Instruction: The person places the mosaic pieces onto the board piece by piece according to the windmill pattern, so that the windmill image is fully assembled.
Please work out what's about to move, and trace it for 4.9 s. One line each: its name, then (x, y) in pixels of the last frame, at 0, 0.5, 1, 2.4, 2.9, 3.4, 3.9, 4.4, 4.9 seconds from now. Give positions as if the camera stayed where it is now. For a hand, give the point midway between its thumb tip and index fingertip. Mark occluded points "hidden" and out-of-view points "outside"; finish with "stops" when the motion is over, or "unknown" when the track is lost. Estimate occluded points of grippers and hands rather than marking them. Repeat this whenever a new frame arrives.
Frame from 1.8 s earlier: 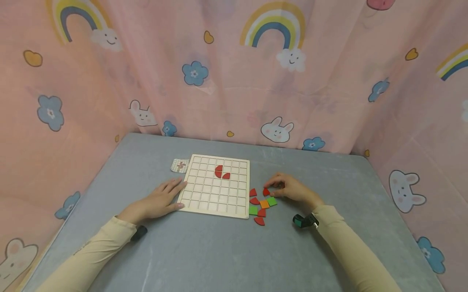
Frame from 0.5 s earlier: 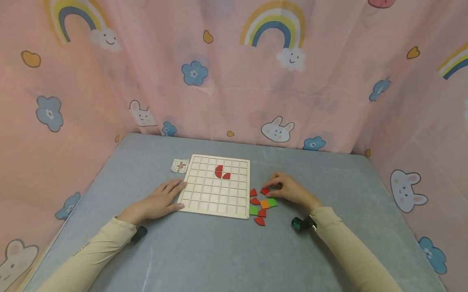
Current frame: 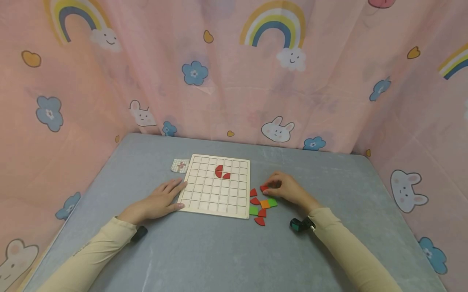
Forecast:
red quarter-circle mosaic piece: (264, 188) (257, 183) (247, 179) (234, 175) stops
right hand: (268, 189) (262, 184) (252, 180) (240, 177) (240, 177) (241, 177) (241, 176) (247, 176) (258, 185)

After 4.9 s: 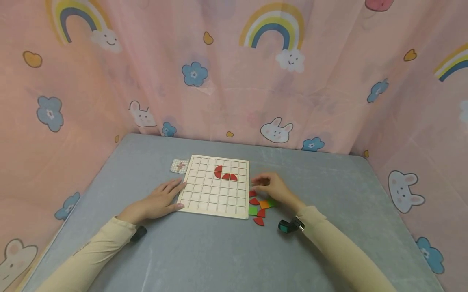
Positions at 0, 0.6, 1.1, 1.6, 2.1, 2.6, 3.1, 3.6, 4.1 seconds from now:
red quarter-circle mosaic piece: (252, 194) (252, 194) (252, 192) (252, 192) (252, 191) (252, 190) (253, 188) (244, 185) (227, 183)
right hand: (257, 185) (259, 192) (260, 192) (259, 190) (257, 192) (257, 190) (260, 190) (251, 186) (235, 183)

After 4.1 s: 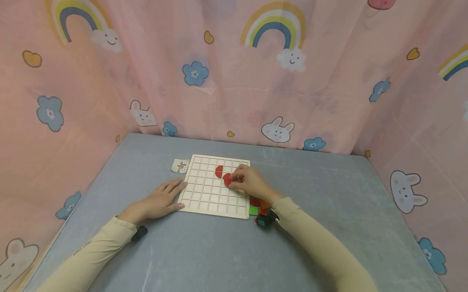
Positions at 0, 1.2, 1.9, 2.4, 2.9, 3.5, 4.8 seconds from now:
red quarter-circle mosaic piece: (228, 182) (209, 181) stops
right hand: (235, 183) (217, 182) (216, 182) (216, 181) (216, 181) (217, 180) (250, 185)

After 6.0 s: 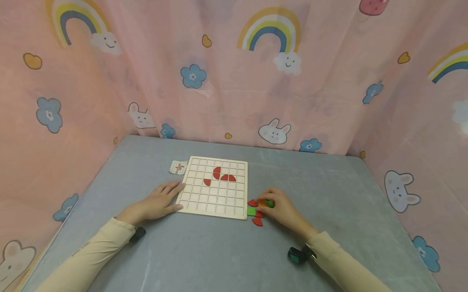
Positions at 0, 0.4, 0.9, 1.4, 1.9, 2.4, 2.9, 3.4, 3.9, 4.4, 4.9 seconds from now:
red quarter-circle mosaic piece: (252, 203) (252, 203) (252, 203) (252, 201) (249, 198) (239, 193) (225, 183) (216, 184) stops
right hand: (261, 204) (260, 202) (259, 202) (259, 201) (255, 198) (245, 192) (231, 182) (223, 182) stops

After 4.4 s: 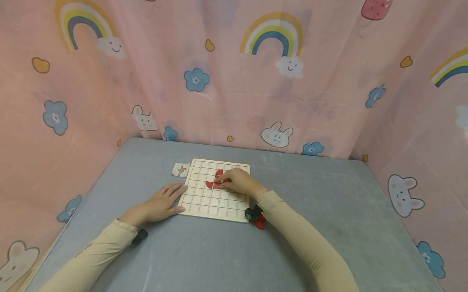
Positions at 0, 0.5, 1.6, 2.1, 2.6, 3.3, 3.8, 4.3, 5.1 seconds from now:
right hand: (223, 184) (223, 184) (224, 184) (224, 183) (225, 182) (244, 189) (263, 209) (267, 217) (268, 218)

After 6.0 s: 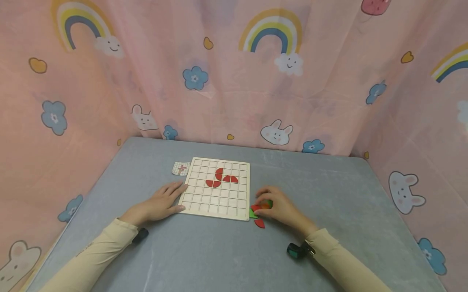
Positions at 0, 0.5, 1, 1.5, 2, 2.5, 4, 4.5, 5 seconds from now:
red quarter-circle mosaic piece: (256, 208) (244, 196) (235, 187) (228, 184) (226, 183) stops
right hand: (260, 209) (249, 197) (240, 190) (235, 186) (232, 184) (231, 185) (233, 186) (236, 183) (249, 193)

